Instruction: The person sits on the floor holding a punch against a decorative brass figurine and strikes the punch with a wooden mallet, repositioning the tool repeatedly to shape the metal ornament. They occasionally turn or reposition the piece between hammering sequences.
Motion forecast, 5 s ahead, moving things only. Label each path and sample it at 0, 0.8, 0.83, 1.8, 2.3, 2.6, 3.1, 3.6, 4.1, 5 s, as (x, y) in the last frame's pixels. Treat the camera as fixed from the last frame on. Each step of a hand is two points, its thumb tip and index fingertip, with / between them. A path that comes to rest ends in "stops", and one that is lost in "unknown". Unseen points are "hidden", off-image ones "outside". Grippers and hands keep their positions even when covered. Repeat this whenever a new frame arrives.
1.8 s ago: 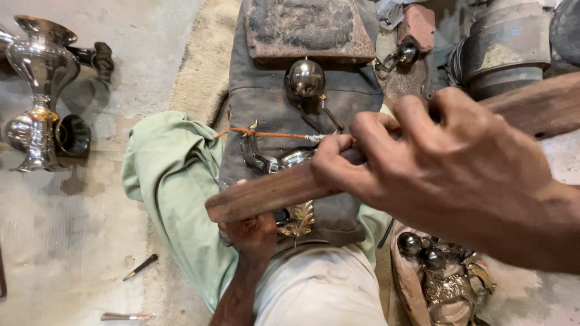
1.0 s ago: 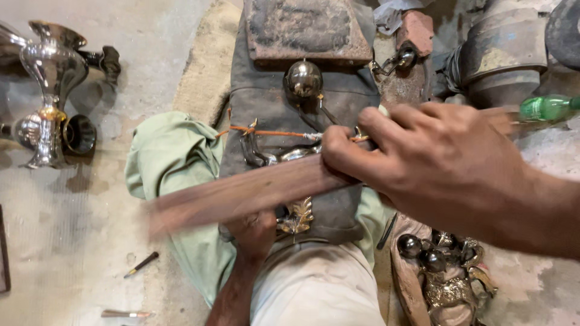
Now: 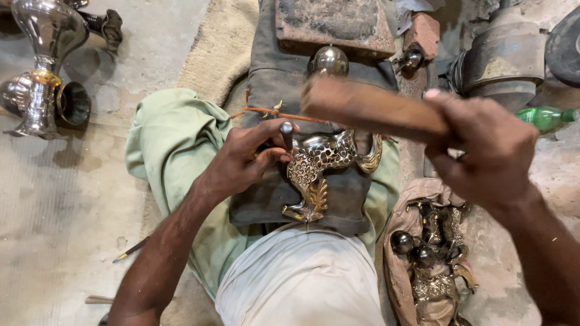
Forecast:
wooden mallet stick: (399, 116) (425, 128) (434, 120) (417, 137) (403, 142) (388, 151) (390, 150) (403, 133) (449, 121) (407, 159)
dark metal punch: (288, 140) (298, 158) (293, 155) (286, 157) (329, 136) (323, 137) (316, 135) (316, 135) (317, 137) (322, 141)
left hand: (276, 151)/(295, 125) (269, 165)/(300, 145) (269, 162)/(298, 141) (265, 161)/(289, 141) (307, 149)/(335, 125) (306, 148)/(337, 126) (301, 152)/(321, 124) (299, 150)/(322, 123) (299, 153)/(320, 129) (305, 156)/(334, 131)
right hand: (428, 128)/(432, 95) (449, 121)/(448, 104) (449, 122)/(460, 101) (431, 137)/(432, 113) (405, 183)/(422, 148) (402, 182)/(416, 156) (403, 172)/(413, 145) (415, 162)/(429, 134) (411, 170)/(435, 137) (409, 181)/(432, 161)

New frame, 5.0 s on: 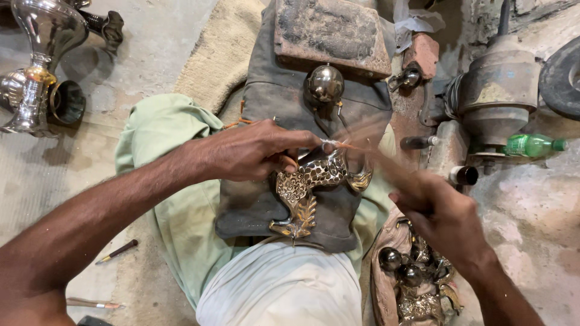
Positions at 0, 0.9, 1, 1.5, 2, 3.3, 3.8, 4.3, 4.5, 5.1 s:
wooden mallet stick: (399, 177) (389, 190) (382, 197) (386, 227) (380, 227) (404, 252) (423, 252) (377, 238) (375, 238) (370, 230)
dark metal punch: (314, 155) (327, 167) (327, 169) (329, 186) (328, 182) (328, 189) (330, 191) (332, 191) (333, 192) (336, 188)
left hand: (297, 169)/(327, 146) (305, 176)/(345, 157) (304, 177)/(345, 161) (301, 182)/(341, 178) (304, 181)/(342, 177) (305, 187)/(337, 183) (303, 184)/(331, 182) (305, 185)/(333, 182) (306, 184)/(334, 183) (310, 184)/(342, 180)
right hand: (400, 198)/(424, 180) (375, 222)/(396, 201) (368, 226)/(388, 205) (367, 242)/(389, 226) (357, 245)/(380, 227) (370, 254)/(388, 241) (370, 259)/(389, 246) (362, 263)/(386, 248) (360, 259)/(379, 249) (345, 255)/(363, 240)

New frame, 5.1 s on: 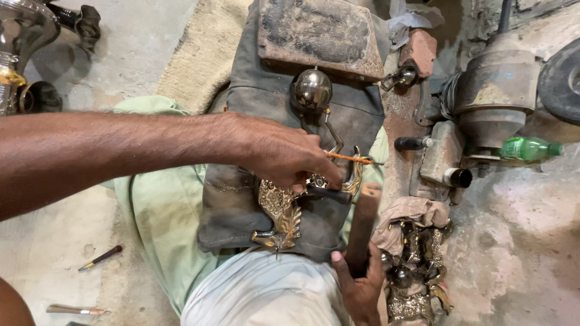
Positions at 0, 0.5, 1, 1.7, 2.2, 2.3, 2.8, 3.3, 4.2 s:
wooden mallet stick: (362, 231) (356, 238) (386, 249) (395, 261) (358, 245) (396, 263) (359, 246) (386, 192) (372, 96)
dark metal punch: (326, 194) (324, 198) (322, 193) (321, 194) (321, 194) (321, 194) (321, 194) (292, 117) (261, 151)
left hand: (300, 189)/(333, 186) (295, 189)/(324, 187) (294, 191)/(319, 183) (293, 190)/(318, 183) (294, 189)/(320, 184) (293, 190)/(318, 184) (294, 192)/(318, 185) (298, 154)/(301, 102) (271, 171)/(251, 126)
right hand: (337, 257)/(355, 242) (333, 263)/(352, 250) (347, 267)/(364, 248) (354, 279)/(374, 253) (338, 275)/(356, 253) (349, 281)/(367, 257) (340, 278)/(357, 256) (358, 231)/(376, 215) (389, 104)/(378, 73)

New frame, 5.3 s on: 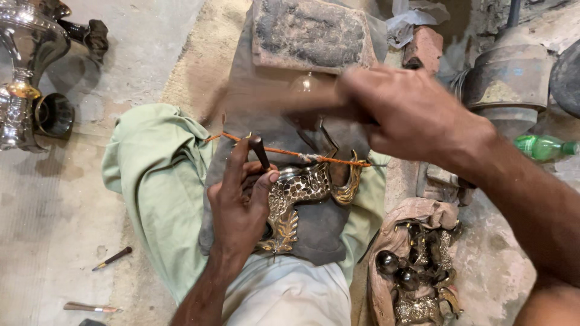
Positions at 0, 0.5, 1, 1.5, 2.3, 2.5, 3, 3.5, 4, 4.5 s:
wooden mallet stick: (322, 101) (329, 115) (315, 106) (302, 112) (319, 67) (307, 105) (306, 85) (317, 121) (323, 141) (335, 129)
dark metal punch: (261, 155) (266, 158) (269, 156) (279, 164) (279, 159) (278, 160) (280, 160) (283, 161) (283, 172) (282, 151)
left hand: (275, 174)/(249, 137) (277, 173)/(253, 136) (279, 176)/(261, 141) (282, 182)/(274, 144) (285, 178)/(271, 139) (286, 179)/(271, 141) (286, 181)/(274, 144) (288, 182)/(276, 143) (285, 185)/(275, 153) (279, 175)/(276, 138)
right hand: (370, 114)/(355, 95) (362, 123)/(344, 91) (366, 130)/(348, 101) (348, 134)/(336, 91) (349, 127)/(343, 95) (355, 132)/(338, 102) (359, 130)/(346, 105) (367, 140)/(356, 114) (377, 156)/(357, 120) (372, 153)/(367, 114)

